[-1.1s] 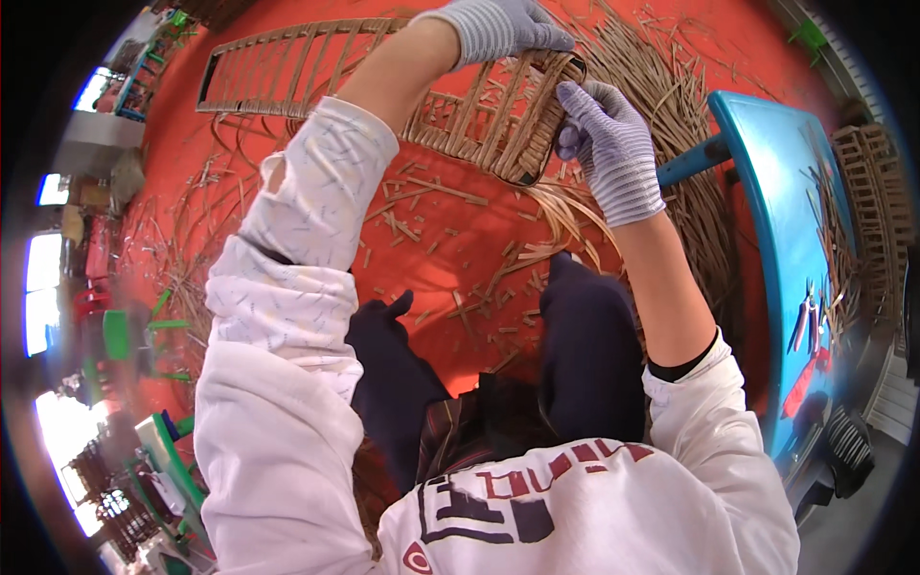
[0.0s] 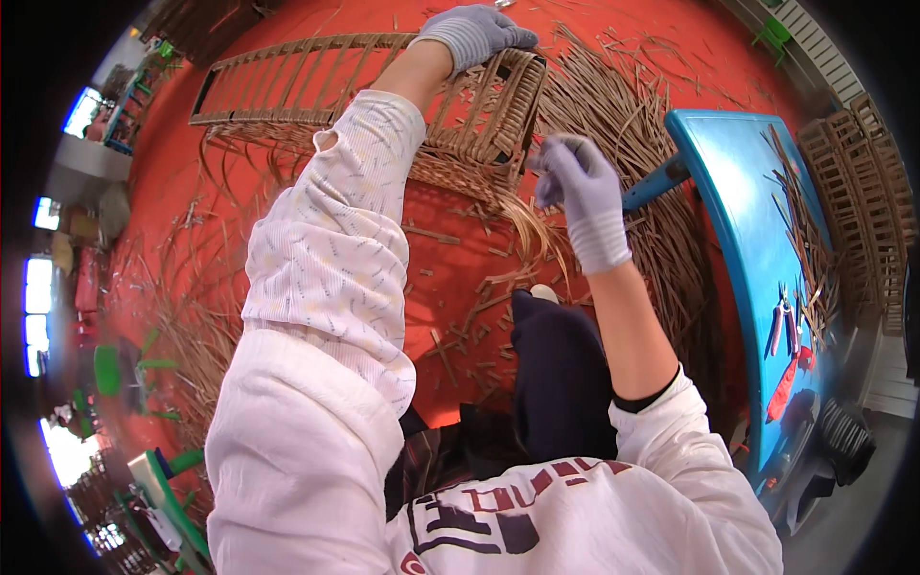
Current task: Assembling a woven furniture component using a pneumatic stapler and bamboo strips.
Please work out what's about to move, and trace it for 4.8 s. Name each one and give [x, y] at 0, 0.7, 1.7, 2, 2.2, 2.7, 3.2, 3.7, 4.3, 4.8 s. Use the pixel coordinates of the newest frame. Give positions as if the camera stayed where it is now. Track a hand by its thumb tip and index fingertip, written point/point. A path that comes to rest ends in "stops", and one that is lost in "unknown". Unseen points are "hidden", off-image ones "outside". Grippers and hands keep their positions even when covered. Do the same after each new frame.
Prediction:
woven wicker furniture frame: [417, 115] [403, 101] [366, 103] [364, 107] [396, 113] [414, 116] stops
left hand: [542, 39]/[532, 48] [530, 38]/[506, 42] [518, 38]/[511, 47] [520, 50]/[507, 56] [524, 47]/[505, 50] [522, 42]/[502, 46] [515, 41]/[498, 47] stops
right hand: [547, 142]/[541, 143] [444, 347]/[456, 329] [445, 289]/[452, 262] [442, 284]/[450, 252] [440, 282]/[450, 253] [441, 280]/[450, 253] [440, 282]/[448, 258] [439, 286]/[445, 264] stops

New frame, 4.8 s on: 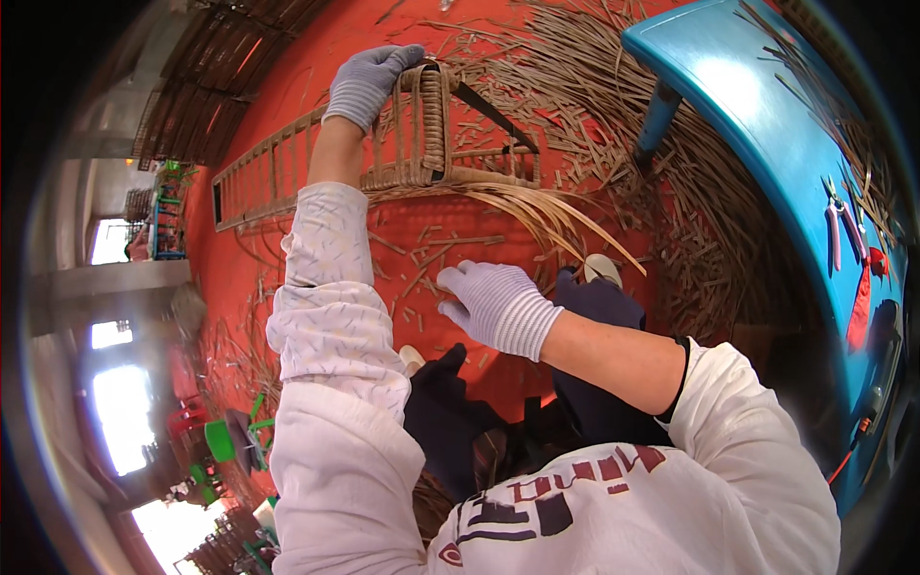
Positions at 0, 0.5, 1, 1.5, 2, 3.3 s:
woven wicker furniture frame: [377, 155] [377, 155] [375, 159] [385, 187] [405, 251] [444, 217]
left hand: [418, 49]/[414, 54] [417, 50]/[411, 56] [409, 57]/[407, 63] [393, 90]/[398, 97] [405, 215]/[406, 224] [523, 235]/[519, 234]
right hand: [448, 305]/[452, 284] [448, 308]/[454, 288] [443, 301]/[446, 276] [422, 259]/[424, 262] [450, 326]/[449, 329] [547, 236]/[545, 233]

